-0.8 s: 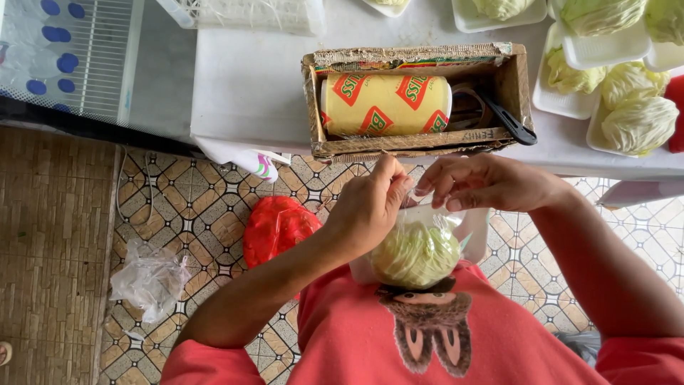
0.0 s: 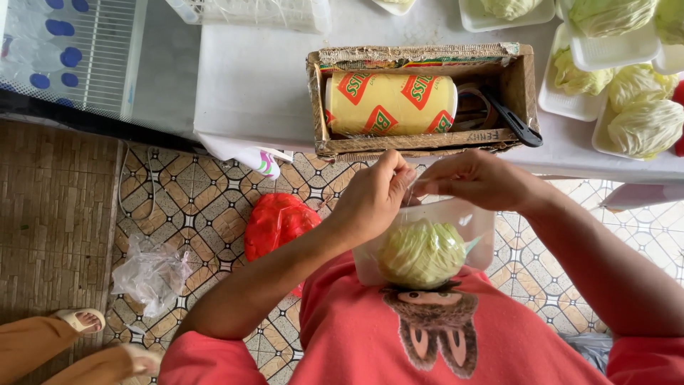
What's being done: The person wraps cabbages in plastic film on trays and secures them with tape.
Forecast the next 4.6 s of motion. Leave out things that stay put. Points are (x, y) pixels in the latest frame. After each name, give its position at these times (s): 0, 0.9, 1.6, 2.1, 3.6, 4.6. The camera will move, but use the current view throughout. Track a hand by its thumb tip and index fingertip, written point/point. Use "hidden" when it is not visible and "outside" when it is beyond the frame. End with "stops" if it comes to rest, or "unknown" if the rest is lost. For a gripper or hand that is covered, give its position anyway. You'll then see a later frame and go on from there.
left hand: (413, 170)/(407, 178) (381, 171)/(378, 188) (401, 184)/(394, 195) (396, 169)/(396, 186) (393, 181)/(392, 194) (369, 170)/(362, 186)
right hand: (426, 189)/(412, 191) (445, 179)/(444, 201) (445, 184)/(439, 207) (442, 187)/(432, 210) (441, 180)/(439, 190) (450, 193)/(451, 207)

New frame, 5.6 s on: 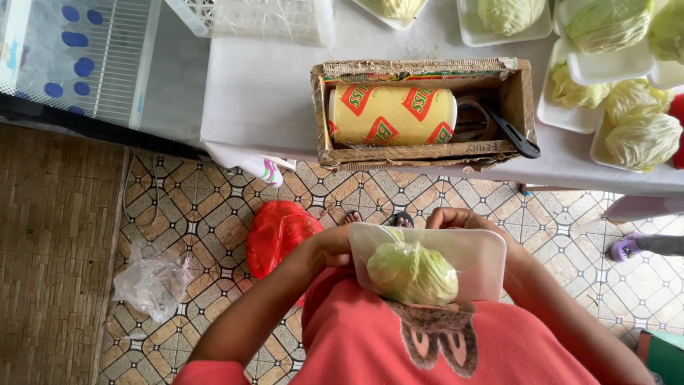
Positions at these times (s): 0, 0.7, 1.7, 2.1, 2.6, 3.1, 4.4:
film-wrapped cabbage on white foam tray: (424, 265) (441, 273) (484, 157) (451, 124) (431, 99) (460, 74) (453, 38)
cardboard box with cling film roll: (423, 113) (423, 113) (423, 113) (423, 113) (423, 113) (418, 116) (267, 60)
left hand: (386, 252)/(387, 246) (380, 241)/(391, 246) (404, 160)/(393, 145) (428, 105)/(444, 107) (388, 85)/(385, 96) (334, 87)/(318, 101) (382, 59)/(378, 40)
right hand: (438, 242)/(430, 239) (492, 255)/(458, 254) (565, 167)/(510, 148) (442, 194)/(459, 128) (439, 151)/(441, 100) (486, 105)/(486, 67) (459, 79)/(472, 41)

